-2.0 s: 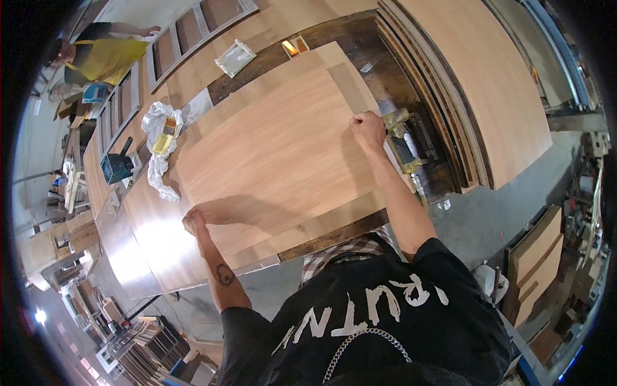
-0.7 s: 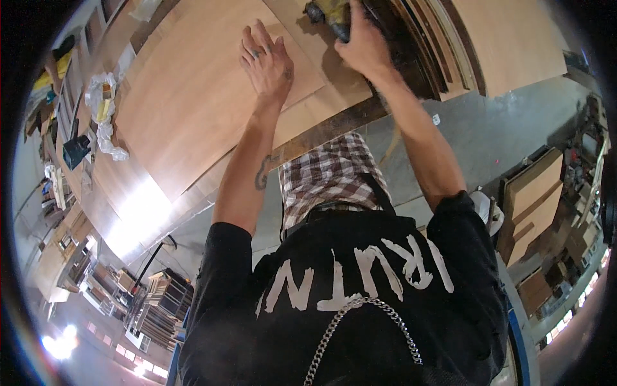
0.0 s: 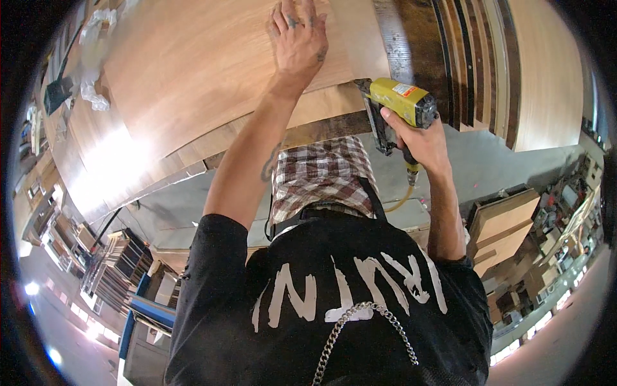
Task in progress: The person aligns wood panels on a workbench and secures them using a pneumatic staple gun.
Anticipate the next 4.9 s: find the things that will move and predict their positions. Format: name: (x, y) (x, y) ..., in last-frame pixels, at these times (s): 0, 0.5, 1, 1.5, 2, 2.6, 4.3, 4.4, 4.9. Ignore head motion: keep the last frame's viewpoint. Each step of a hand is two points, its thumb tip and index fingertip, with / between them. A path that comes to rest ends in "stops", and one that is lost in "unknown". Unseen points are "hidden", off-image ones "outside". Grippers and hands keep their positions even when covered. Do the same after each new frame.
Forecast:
yellow pneumatic staple gun: (397, 111) (396, 108) (399, 107) (394, 105) (281, 60) (86, 61) (101, 43) (99, 44) (98, 48)
left hand: (326, 17)/outside (324, 18)/outside (328, 21)/outside (283, 33)/(264, 10) (153, 54)/(123, 49) (136, 59)/(109, 64) (163, 159)/(153, 172) stops
right hand: (385, 114)/(387, 103) (383, 112)/(387, 105) (385, 112)/(388, 106) (382, 112)/(388, 109) (243, 93)/(256, 37) (84, 76)/(90, 58) (101, 53)/(103, 37) (100, 53)/(102, 39) (98, 56)/(100, 42)

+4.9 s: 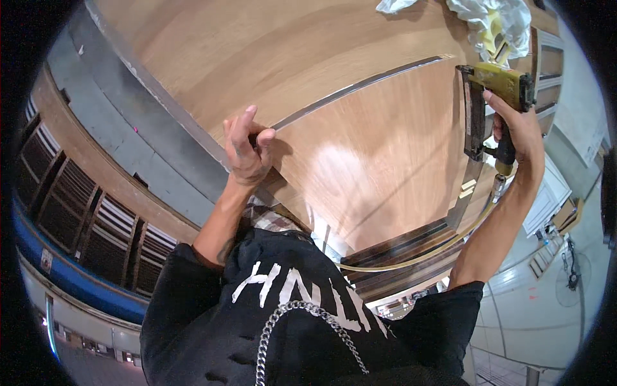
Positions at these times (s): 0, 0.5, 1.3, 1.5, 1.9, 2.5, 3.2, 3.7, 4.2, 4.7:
yellow pneumatic staple gun: (495, 101) (495, 100) (499, 86) (499, 85) (498, 86) (475, 70) (287, 142) (279, 162) (415, 280) (439, 232)
left hand: (276, 131)/(250, 108) (270, 130)/(251, 111) (268, 135)/(248, 116) (270, 135)/(250, 116) (273, 134)/(253, 117) (263, 117)/(231, 96) (305, 126)/(243, 102) (292, 137)/(248, 109) (389, 216)/(413, 218) (422, 194)/(452, 199)
right hand: (487, 94)/(496, 106) (484, 94)/(493, 107) (485, 82)/(499, 98) (487, 82)/(501, 99) (486, 84)/(500, 100) (462, 69)/(473, 61) (284, 139)/(307, 125) (275, 158)/(291, 133) (415, 272)/(416, 268) (437, 222)/(435, 223)

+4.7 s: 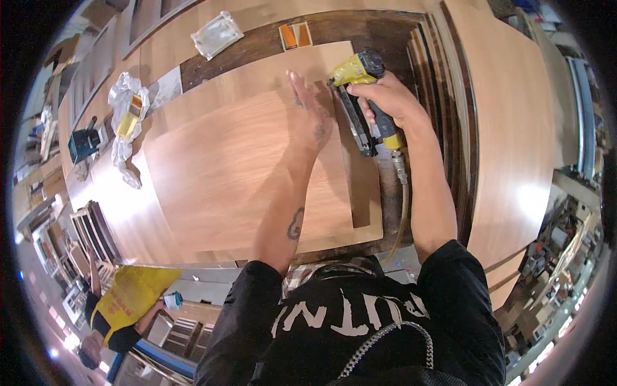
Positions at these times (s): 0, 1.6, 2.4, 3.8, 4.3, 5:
light wood veneer panel: (246, 169) (240, 171) (250, 229) (503, 226) (506, 237) (506, 237)
yellow pneumatic staple gun: (362, 92) (383, 146) (383, 146) (383, 146) (383, 146) (411, 256)
left hand: (314, 111)/(294, 74) (185, 243)/(172, 243) (190, 277)/(179, 275) (442, 248)/(445, 221) (336, 273)/(341, 254) (400, 225)/(392, 197)
right hand: (351, 92)/(355, 94) (342, 200)/(372, 189) (351, 246)/(369, 238) (521, 271)/(524, 251) (496, 253)/(494, 252) (360, 171)/(374, 156)

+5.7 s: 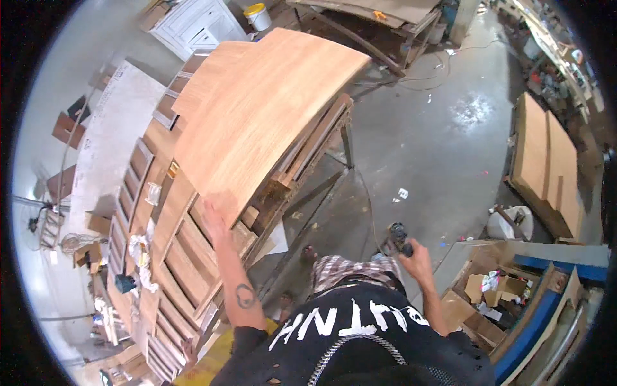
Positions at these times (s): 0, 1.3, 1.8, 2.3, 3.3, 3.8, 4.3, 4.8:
light wood veneer panel: (260, 111) (362, 62) (323, 95) (332, 91) (348, 79) (350, 78) (364, 64) (304, 50)
yellow pneumatic staple gun: (399, 241) (404, 113) (377, 146) (375, 148) (369, 150) (367, 151) (371, 153) (462, 114)
left hand: (207, 197)/(215, 193) (330, 145)/(332, 146) (324, 142)/(326, 142) (321, 146)/(325, 141) (329, 131)/(337, 129) (327, 131)/(344, 127) (328, 133)/(337, 134) (313, 122)/(316, 126)
right hand: (400, 255)/(406, 243) (408, 117)/(402, 129) (376, 151)/(368, 159) (374, 150)/(370, 158) (367, 148)/(364, 156) (368, 148)/(364, 158) (369, 151)/(367, 157) (468, 105)/(461, 106)

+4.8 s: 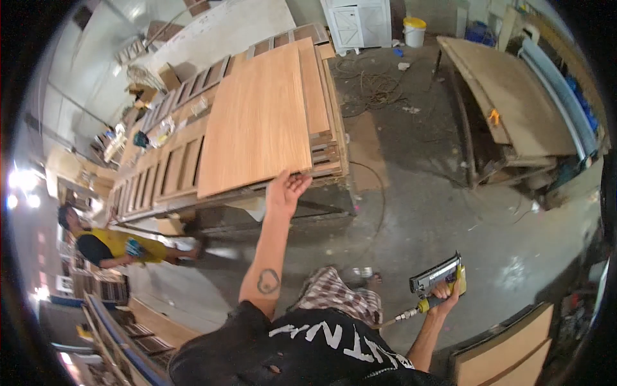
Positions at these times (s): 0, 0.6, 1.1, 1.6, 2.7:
light wood veneer panel: (255, 121) (265, 111) (279, 104) (272, 109) (278, 89)
yellow pneumatic staple gun: (442, 283) (483, 230) (465, 145) (384, 62) (296, 45)
left hand: (287, 168)/(294, 171) (298, 171)/(306, 174) (317, 167)/(327, 173) (305, 176)/(314, 184) (333, 165)/(319, 180)
right hand: (460, 281)/(452, 276) (505, 230)/(493, 228) (480, 135)/(471, 136) (384, 65)/(380, 61) (309, 50)/(304, 49)

